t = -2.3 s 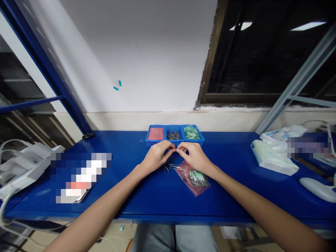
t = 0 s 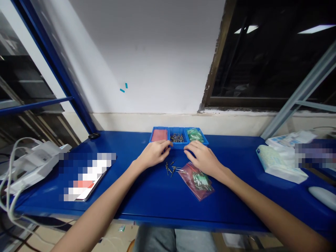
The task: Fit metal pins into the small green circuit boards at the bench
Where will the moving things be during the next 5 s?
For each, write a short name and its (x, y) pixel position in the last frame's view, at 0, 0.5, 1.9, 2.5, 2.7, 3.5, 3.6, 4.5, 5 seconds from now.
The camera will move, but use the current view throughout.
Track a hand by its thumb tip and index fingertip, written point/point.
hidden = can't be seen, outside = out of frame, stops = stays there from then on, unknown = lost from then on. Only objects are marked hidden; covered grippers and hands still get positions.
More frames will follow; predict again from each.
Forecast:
left hand: (170, 149)/(173, 147) (169, 162)/(170, 160) (176, 153)/(181, 153) (180, 153)/(178, 153) (179, 153)/(177, 154) (178, 152)/(180, 147) (179, 153)/(180, 148) (179, 153)/(182, 143) (181, 152)/(185, 155)
right hand: (185, 150)/(183, 151) (180, 167)/(182, 168) (184, 157)/(184, 161) (181, 157)/(181, 159) (182, 154)/(181, 156) (183, 155)/(182, 157) (182, 156)/(181, 159) (183, 154)/(182, 155) (183, 155)/(179, 156)

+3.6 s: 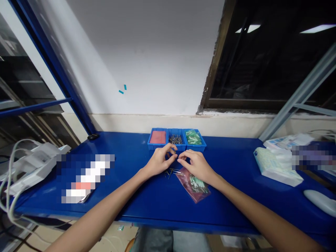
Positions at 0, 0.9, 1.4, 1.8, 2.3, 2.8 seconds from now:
left hand: (177, 155)/(177, 150) (177, 155)/(179, 145) (178, 155)/(182, 157) (177, 158)/(181, 155) (177, 155)/(181, 154) (174, 151)/(174, 141)
right hand: (179, 158)/(179, 161) (180, 156)/(179, 157) (180, 157)/(176, 158) (180, 156)/(180, 161) (181, 154)/(179, 154) (182, 145)/(180, 147)

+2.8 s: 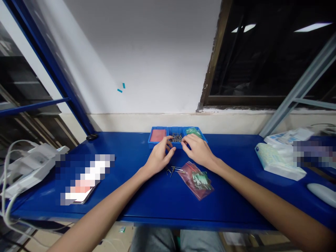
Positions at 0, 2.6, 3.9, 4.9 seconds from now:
right hand: (183, 142)/(182, 144) (184, 155)/(184, 159) (179, 163)/(179, 168) (180, 159)/(179, 163)

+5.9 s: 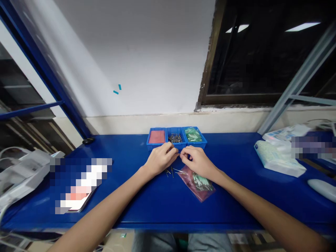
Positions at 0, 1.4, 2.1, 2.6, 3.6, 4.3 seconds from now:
left hand: (178, 154)/(176, 153) (177, 154)/(182, 151) (178, 156)/(178, 156) (176, 155)/(179, 152) (178, 156)/(181, 153) (173, 148)/(172, 145)
right hand: (182, 155)/(182, 160) (179, 155)/(178, 157) (182, 153)/(180, 156) (178, 156)/(179, 161) (180, 154)/(182, 158) (181, 143)/(180, 146)

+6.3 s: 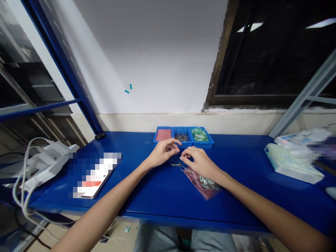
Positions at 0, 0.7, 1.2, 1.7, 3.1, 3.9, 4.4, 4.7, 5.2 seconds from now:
small metal pin: (179, 153) (183, 152) (183, 151) (183, 152) (182, 152) (183, 152) (184, 150) (184, 149) (185, 144)
left hand: (181, 150)/(182, 146) (184, 153)/(183, 150) (181, 150)/(183, 147) (182, 154)/(184, 151) (181, 150)/(183, 148) (184, 151)/(185, 151) (181, 153)/(183, 151) (182, 151)/(184, 150) (185, 144)/(183, 142)
right hand: (182, 157)/(183, 160) (185, 151)/(183, 155) (184, 153)/(182, 155) (185, 152)/(184, 156) (184, 153)/(186, 160) (183, 154)/(183, 158) (185, 152)/(186, 157) (186, 151)/(182, 151) (187, 143)/(184, 145)

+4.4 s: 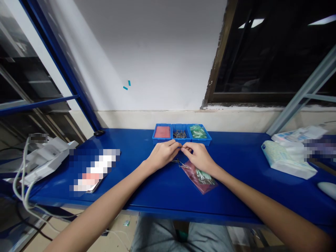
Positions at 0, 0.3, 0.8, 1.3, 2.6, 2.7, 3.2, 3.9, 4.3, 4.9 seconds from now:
small metal pin: (181, 147) (181, 145) (183, 140) hidden hidden hidden hidden hidden hidden hidden
small metal pin: hidden hidden hidden hidden (179, 152) (180, 151) (183, 148) (182, 150) (183, 146) (184, 145)
left hand: (179, 149)/(181, 147) (180, 148)/(181, 146) (182, 140)/(180, 139) (178, 148)/(178, 148) (180, 149)/(184, 146) (180, 148)/(183, 147) (183, 148)/(179, 147) (180, 149)/(182, 148) (183, 147)/(184, 146) (185, 146)/(184, 146)
right hand: (182, 148)/(183, 153) (184, 148)/(180, 147) (185, 139)/(181, 142) (184, 144)/(182, 146) (182, 152)/(181, 156) (182, 152)/(181, 156) (185, 146)/(183, 150) (182, 151)/(185, 155) (184, 147)/(183, 148) (186, 145)/(184, 148)

